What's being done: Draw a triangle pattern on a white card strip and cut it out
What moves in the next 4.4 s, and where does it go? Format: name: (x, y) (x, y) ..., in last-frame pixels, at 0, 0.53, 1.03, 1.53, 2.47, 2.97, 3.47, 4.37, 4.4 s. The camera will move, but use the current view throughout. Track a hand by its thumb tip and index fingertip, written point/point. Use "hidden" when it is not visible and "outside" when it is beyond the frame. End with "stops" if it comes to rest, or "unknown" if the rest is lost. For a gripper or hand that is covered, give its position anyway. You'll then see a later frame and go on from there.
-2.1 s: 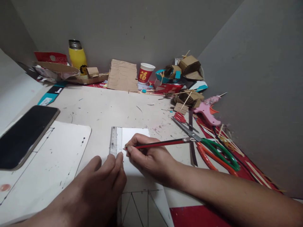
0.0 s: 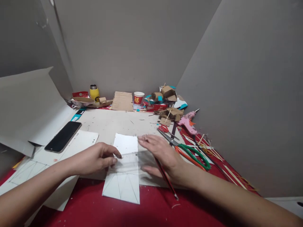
red and black pencil: (162, 171) (154, 161) (157, 161) (156, 161) (176, 138) (161, 151) (149, 161) (150, 156) (151, 156)
clear plastic ruler: (123, 161) (127, 147) (128, 148) (128, 149) (139, 146) (159, 142) (126, 149) (127, 153) (127, 153)
left hand: (119, 160)/(121, 164) (118, 151)/(125, 149) (117, 149)/(120, 145) (117, 150)/(116, 148) (120, 142)/(116, 153) (134, 164)/(133, 175) (132, 174)/(136, 171) (128, 181)/(128, 156) (128, 181)/(128, 156)
right hand: (143, 165)/(137, 144) (139, 155)/(136, 146) (141, 155)/(138, 147) (141, 154)/(138, 146) (159, 137)/(152, 134) unknown

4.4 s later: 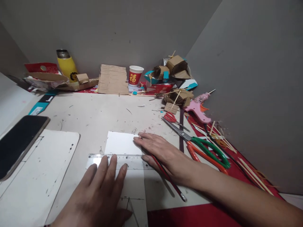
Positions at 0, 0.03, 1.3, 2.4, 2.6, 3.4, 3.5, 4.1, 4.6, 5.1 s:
left hand: (129, 206)/(126, 167) (129, 206)/(125, 167) (122, 200)/(122, 168) (131, 208)/(125, 169) stops
right hand: (145, 157)/(133, 142) (146, 157)/(133, 143) (143, 162)/(134, 142) (143, 170)/(135, 143) (143, 170)/(135, 143) (144, 169)/(134, 142) (144, 168)/(134, 141) (146, 164)/(135, 141) stops

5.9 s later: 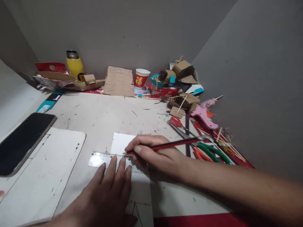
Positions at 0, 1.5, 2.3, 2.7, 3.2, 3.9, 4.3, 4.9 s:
red and black pencil: (166, 146) (136, 134) (151, 140) (159, 142) (167, 143) (176, 144) (178, 144) (201, 153)
right hand: (133, 147)/(128, 155) (121, 148)/(125, 153) (133, 152)/(140, 156) (138, 153)/(148, 157) (145, 153)/(155, 159) (149, 152)/(159, 160) (150, 151)/(161, 160) (157, 148)/(158, 162)

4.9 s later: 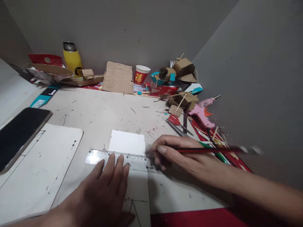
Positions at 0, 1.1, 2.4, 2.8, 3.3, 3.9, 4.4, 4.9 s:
red and black pencil: (201, 151) (178, 196) (179, 192) (199, 212) (251, 163) (218, 157) (221, 154) (222, 154)
clear plastic ruler: (126, 161) (123, 171) (124, 177) (122, 187) (165, 112) (152, 123) (154, 120) (152, 119)
white card strip with triangle pattern: (132, 181) (124, 192) (123, 189) (122, 188) (121, 198) (121, 195) (121, 195) (114, 187)
left hand: (135, 208)/(127, 169) (107, 142)/(109, 135) (112, 132)/(111, 127) (111, 131)/(111, 127) (110, 128)/(110, 125) (107, 120)/(107, 117) (113, 129)/(110, 121) (105, 138)/(101, 137)
right hand: (156, 146)/(157, 160) (163, 183)/(150, 172) (168, 185)/(149, 167) (168, 192)/(161, 194) (193, 142)/(188, 148) (181, 142)/(179, 149) (180, 138)/(180, 147) (180, 137)/(181, 147)

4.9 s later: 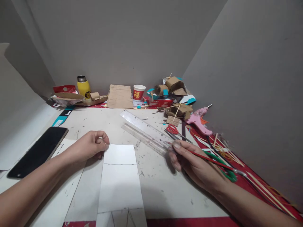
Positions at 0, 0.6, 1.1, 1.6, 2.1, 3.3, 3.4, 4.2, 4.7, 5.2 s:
red and black pencil: (206, 158) (208, 181) (211, 170) (176, 200) (169, 207) (216, 183) (208, 201) (176, 205) (174, 200) (174, 200)
clear plastic ruler: (149, 131) (141, 156) (137, 159) (126, 144) (124, 151) (127, 138) (115, 135) (122, 153) (120, 153) (118, 154)
white card strip with triangle pattern: (121, 192) (129, 192) (128, 192) (128, 192) (128, 193) (132, 195) (132, 195) (128, 196) (129, 189) (129, 189)
left hand: (112, 148)/(109, 148) (123, 153)/(127, 145) (126, 159)/(127, 152) (121, 147)/(120, 145) (122, 156)/(118, 150) (118, 150)/(122, 137) (113, 146)/(112, 136) (118, 156)/(121, 147) (117, 158)/(121, 149) (117, 156)/(121, 150)
right hand: (172, 145)/(176, 154) (166, 162)/(171, 178) (169, 151)/(169, 167) (162, 211)/(146, 192) (162, 217)/(143, 203) (177, 167)/(167, 167) (169, 191)/(158, 177) (159, 213)/(142, 193) (160, 212)/(144, 190) (161, 210)/(143, 188)

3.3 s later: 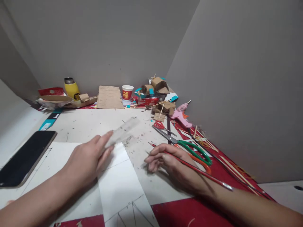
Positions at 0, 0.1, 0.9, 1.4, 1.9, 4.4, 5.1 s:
red and black pencil: (188, 165) (183, 182) (160, 191) (158, 187) (157, 186) (158, 186) (155, 185)
clear plastic ruler: (116, 136) (105, 134) (112, 151) (111, 152) (109, 152) (106, 152) (106, 152)
left hand: (108, 148)/(111, 135) (103, 145)/(102, 136) (108, 154)/(111, 146) (108, 156)/(112, 148) (107, 155)/(111, 149) (99, 152)/(107, 149) (98, 154)/(109, 148)
right hand: (158, 157)/(151, 158) (153, 178)/(144, 168) (147, 201)/(131, 185) (147, 199)/(132, 182) (147, 197)/(131, 180) (146, 197)/(135, 183) (147, 194)/(133, 182)

